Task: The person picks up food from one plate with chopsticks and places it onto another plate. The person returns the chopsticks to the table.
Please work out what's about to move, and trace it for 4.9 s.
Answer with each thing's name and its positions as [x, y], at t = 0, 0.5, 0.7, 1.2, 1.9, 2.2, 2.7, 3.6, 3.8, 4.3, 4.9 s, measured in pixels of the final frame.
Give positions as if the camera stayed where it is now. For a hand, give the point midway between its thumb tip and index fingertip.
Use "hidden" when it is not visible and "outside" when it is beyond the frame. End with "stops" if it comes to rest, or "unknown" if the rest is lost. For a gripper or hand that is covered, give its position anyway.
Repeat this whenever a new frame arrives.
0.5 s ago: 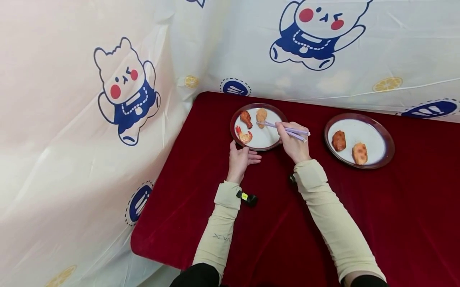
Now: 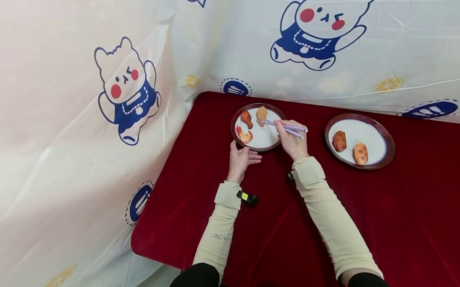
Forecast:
lavender chopsticks: [281, 126] [283, 124] [283, 124] [288, 126] [304, 130] [310, 131] [374, 141] [404, 158] [403, 158] [388, 155] [381, 153]
right hand: [268, 122] [272, 120] [274, 119] [276, 119] [292, 122] [302, 122] [369, 128] [404, 146] [403, 147] [383, 144] [368, 141]

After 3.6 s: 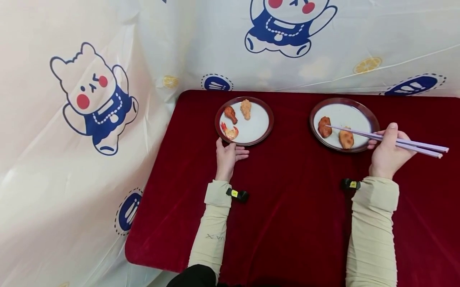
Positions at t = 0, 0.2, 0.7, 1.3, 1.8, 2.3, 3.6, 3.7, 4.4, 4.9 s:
lavender chopsticks: [385, 140] [385, 140] [370, 139] [362, 137] [358, 138] [371, 140] [365, 131] [366, 131] [377, 143] [378, 131]
dark brown chicken wing: [325, 127] [325, 127] [322, 126] [318, 127] [321, 124] [324, 120] [324, 111] [324, 111] [327, 119] [322, 119]
right hand: [384, 128] [384, 129] [364, 127] [349, 126] [347, 126] [374, 125] [368, 121] [370, 123] [381, 134] [382, 123]

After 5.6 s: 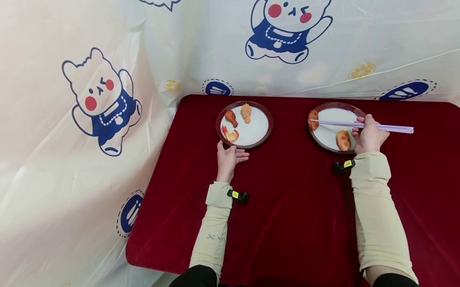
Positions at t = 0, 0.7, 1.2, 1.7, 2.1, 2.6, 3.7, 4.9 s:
lavender chopsticks: [361, 125] [362, 121] [362, 122] [361, 120] [369, 131] [375, 136] [368, 133] [313, 127]
dark brown chicken wing: [313, 120] [317, 119] [319, 119] [317, 118] [323, 124] [329, 126] [324, 119] [273, 123]
right hand: [362, 115] [350, 107] [356, 107] [362, 109] [373, 123] [379, 131] [368, 122] [309, 116]

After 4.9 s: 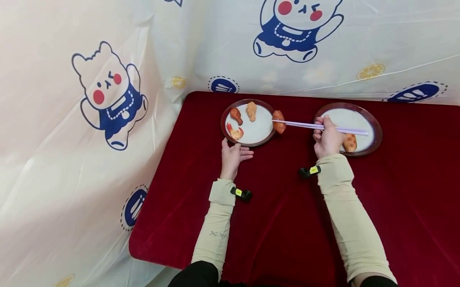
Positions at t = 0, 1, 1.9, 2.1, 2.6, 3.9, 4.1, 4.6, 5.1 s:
lavender chopsticks: [320, 127] [296, 131] [289, 130] [290, 129] [292, 129] [417, 153] [410, 155] [407, 151] [381, 146]
dark brown chicken wing: [279, 122] [258, 131] stops
right hand: [316, 115] [290, 119] [284, 117] [284, 116] [287, 116] [429, 143] [423, 145] [411, 137] [366, 132]

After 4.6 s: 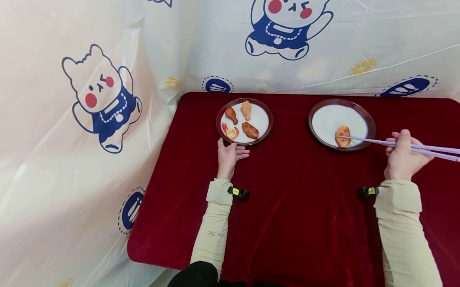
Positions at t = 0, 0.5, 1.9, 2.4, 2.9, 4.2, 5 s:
lavender chopsticks: [399, 145] [373, 141] [395, 151] [394, 152] [393, 152] [381, 142] [343, 128]
golden spotted chicken wing: [343, 136] [337, 137] [340, 136] [340, 136] [341, 134] [331, 122] [296, 115]
right hand: [402, 131] [358, 127] [399, 141] [395, 141] [392, 142] [380, 131] [340, 118]

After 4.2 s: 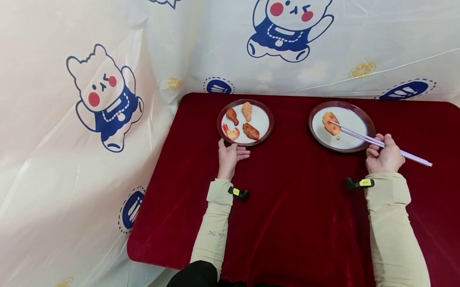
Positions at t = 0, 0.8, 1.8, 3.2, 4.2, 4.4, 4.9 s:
lavender chopsticks: [380, 143] [343, 130] [312, 124] [298, 123] [297, 121] [298, 121] [310, 119]
golden spotted chicken wing: [331, 124] [297, 116] [270, 116] [261, 122] stops
right hand: [379, 133] [340, 120] [309, 114] [294, 112] [293, 109] [293, 109] [306, 106]

